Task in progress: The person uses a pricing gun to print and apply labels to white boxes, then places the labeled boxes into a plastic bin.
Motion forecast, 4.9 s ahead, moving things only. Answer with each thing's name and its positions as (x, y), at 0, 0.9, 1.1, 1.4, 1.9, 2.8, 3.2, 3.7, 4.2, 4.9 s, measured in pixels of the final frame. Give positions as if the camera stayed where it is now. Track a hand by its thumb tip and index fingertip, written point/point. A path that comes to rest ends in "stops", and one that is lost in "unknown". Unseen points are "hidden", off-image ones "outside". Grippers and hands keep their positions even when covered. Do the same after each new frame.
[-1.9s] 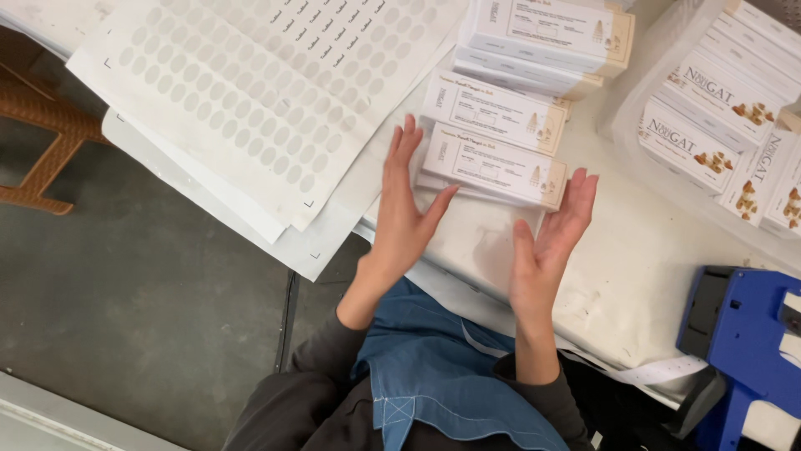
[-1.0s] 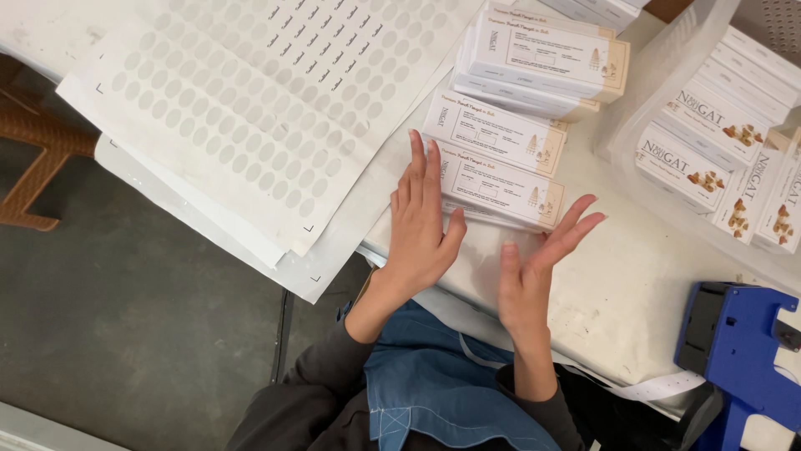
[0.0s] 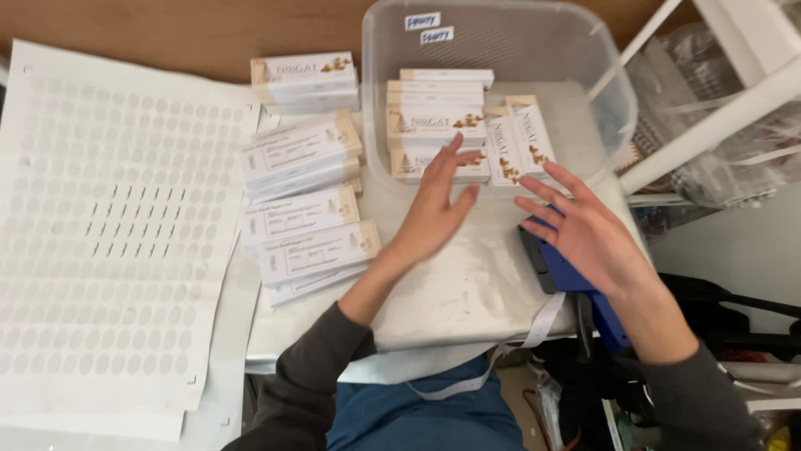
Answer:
blue pricing gun: (566, 266) (566, 266) (566, 266) (566, 266) (566, 266) (566, 266) (566, 266) (574, 257) (644, 258) (574, 183)
white nougat box: (436, 123) (451, 120) (454, 120) (475, 117) (505, 79) (444, 279) (451, 272) stops
left hand: (476, 192)/(479, 156) (422, 117)/(400, 101) (427, 123)/(407, 103) (455, 157)/(449, 108) (532, 110)/(490, 74) (426, 295)/(405, 262) (473, 302)/(459, 262) (557, 302)/(534, 257) (585, 314)/(584, 283) (574, 222)/(555, 181)
right hand: (563, 204)/(548, 165) (494, 104)/(491, 106) (492, 111)/(494, 109) (481, 116)/(488, 102) (495, 151)/(494, 101) (475, 295)/(459, 247) (544, 286)/(543, 247) (577, 333)/(609, 316) (621, 341)/(621, 345) (527, 262)/(533, 222)

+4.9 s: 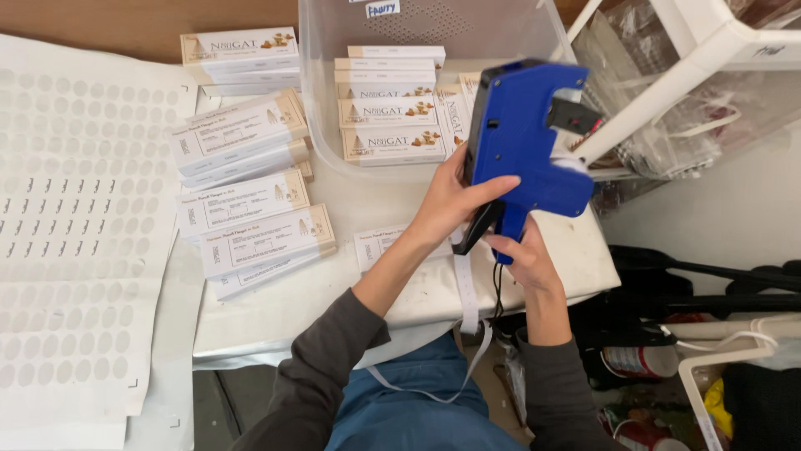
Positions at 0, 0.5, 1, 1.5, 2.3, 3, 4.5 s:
blue pricing gun: (526, 150) (528, 161) (524, 162) (522, 163) (520, 162) (534, 161) (555, 236)
left hand: (521, 186)/(504, 147) (518, 207)/(500, 180) (515, 203)/(501, 153) (513, 201)/(500, 153) (515, 201)/(500, 153) (522, 203)/(502, 167) (453, 236)/(460, 241)
right hand: (482, 233)/(487, 192) (500, 223)/(476, 196) (507, 209)/(491, 227) (493, 213)/(486, 232) (491, 214)/(484, 230) (509, 217)/(518, 183) (555, 291)/(552, 256)

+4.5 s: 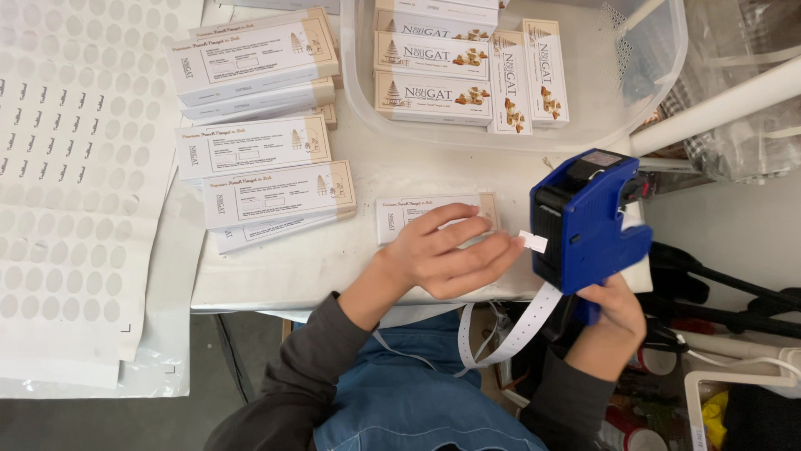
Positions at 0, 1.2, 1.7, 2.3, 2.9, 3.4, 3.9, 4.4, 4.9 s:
small white price label: (533, 242) (486, 235) (433, 231) (404, 221) (415, 210) (429, 208) (429, 218) (419, 226) (420, 224)
left hand: (512, 239)/(518, 245) (471, 233)/(467, 242) (426, 243)/(422, 228) (396, 219)/(394, 213) (407, 216)/(409, 211) (413, 209)/(414, 210) (412, 220)/(411, 223) (407, 250)/(400, 221) (401, 240)/(405, 231)
right hand: (578, 287)/(581, 248) (536, 248)/(530, 243) (445, 228)/(443, 237) (414, 227)/(406, 227) (420, 211)/(422, 210) (440, 203)/(441, 207) (437, 212)/(438, 214) (432, 223)/(429, 228) (431, 223)/(429, 225)

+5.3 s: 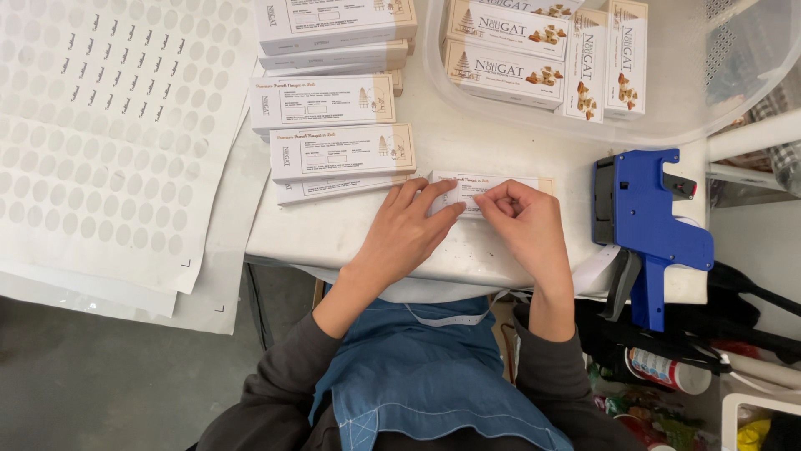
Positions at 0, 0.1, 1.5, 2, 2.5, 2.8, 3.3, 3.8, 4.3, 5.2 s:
white nougat box: (488, 194) (488, 194) (404, 162) (331, 91) stops
white nougat box: hidden hidden outside outside outside outside outside outside outside (518, 209)
left hand: (451, 216)/(457, 210) (453, 216)/(457, 209) (368, 198)/(338, 161) (294, 133)/(260, 78) (337, 88)/(296, 19) (564, 70)/(575, 24) outside outside outside (483, 178)/(505, 172)
right hand: (481, 203)/(482, 205) (480, 203)/(482, 208) (432, 195)/(464, 130) (368, 125)/(371, 77) (455, 118)/(452, 86) (631, 28)/(630, 8) (580, 3)/outside (572, 16)/outside outside (449, 230)/(472, 231)

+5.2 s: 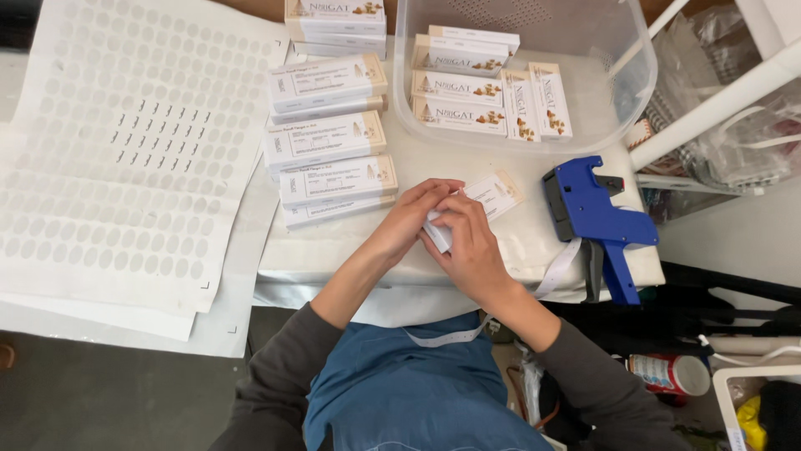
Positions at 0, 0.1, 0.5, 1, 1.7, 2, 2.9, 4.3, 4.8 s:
blue pricing gun: (593, 210) (593, 210) (593, 210) (593, 210) (593, 210) (593, 210) (592, 204) (609, 90) (600, 96)
white nougat box: (476, 207) (473, 211) (476, 207) (468, 205) (466, 195) (466, 195) (458, 191) stops
left hand: (444, 186)/(462, 183) (443, 183)/(462, 185) (444, 177)/(456, 176) (430, 226)/(419, 201) (415, 190)/(420, 171) (425, 200)/(428, 173) (562, 223)/(554, 202) (612, 106)/(600, 76) (591, 117)/(581, 87)
right hand: (423, 226)/(439, 220) (422, 225)/(438, 217) (418, 228)/(440, 207) (541, 197)/(535, 183) (531, 207)/(536, 186) (522, 208)/(532, 187) (582, 246)/(611, 254) (574, 158)/(563, 135) (571, 165)/(554, 142)

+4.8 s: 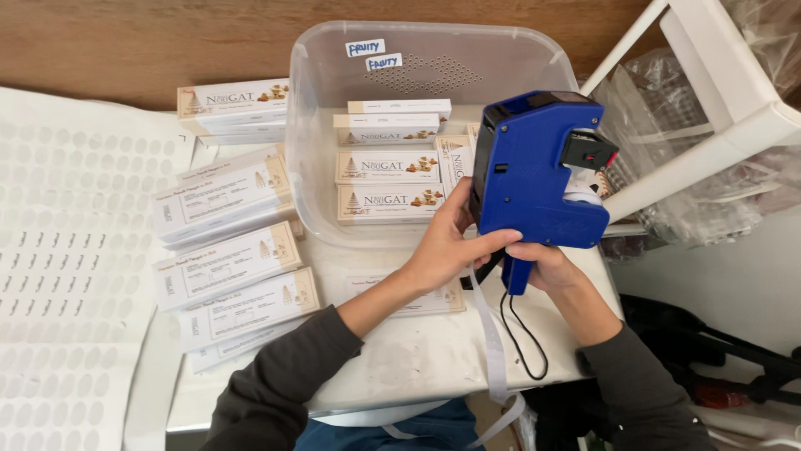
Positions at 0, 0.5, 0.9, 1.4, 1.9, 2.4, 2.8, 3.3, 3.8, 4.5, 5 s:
blue pricing gun: (536, 178) (535, 182) (548, 180) (564, 176) (542, 185) (554, 195) (542, 194) (540, 191) (540, 190) (541, 196) (549, 225)
left hand: (513, 238)/(499, 199) (507, 247)/(492, 205) (528, 373)/(526, 357) (475, 311)/(455, 296) (535, 308)/(492, 265) (535, 318)/(497, 276) (531, 302)/(496, 275) (528, 292)/(495, 273) (530, 291)/(496, 273) (496, 336)/(486, 284) (422, 206)/(438, 232)
right hand: (518, 245)/(498, 218) (518, 260)/(492, 231) (513, 254)/(486, 251) (530, 256)/(502, 248) (503, 257)/(482, 237) (513, 249)/(502, 264) (506, 252)/(486, 258) (507, 250)/(483, 246) (506, 250)/(487, 240) (510, 275)/(490, 251) (501, 294)/(498, 285)

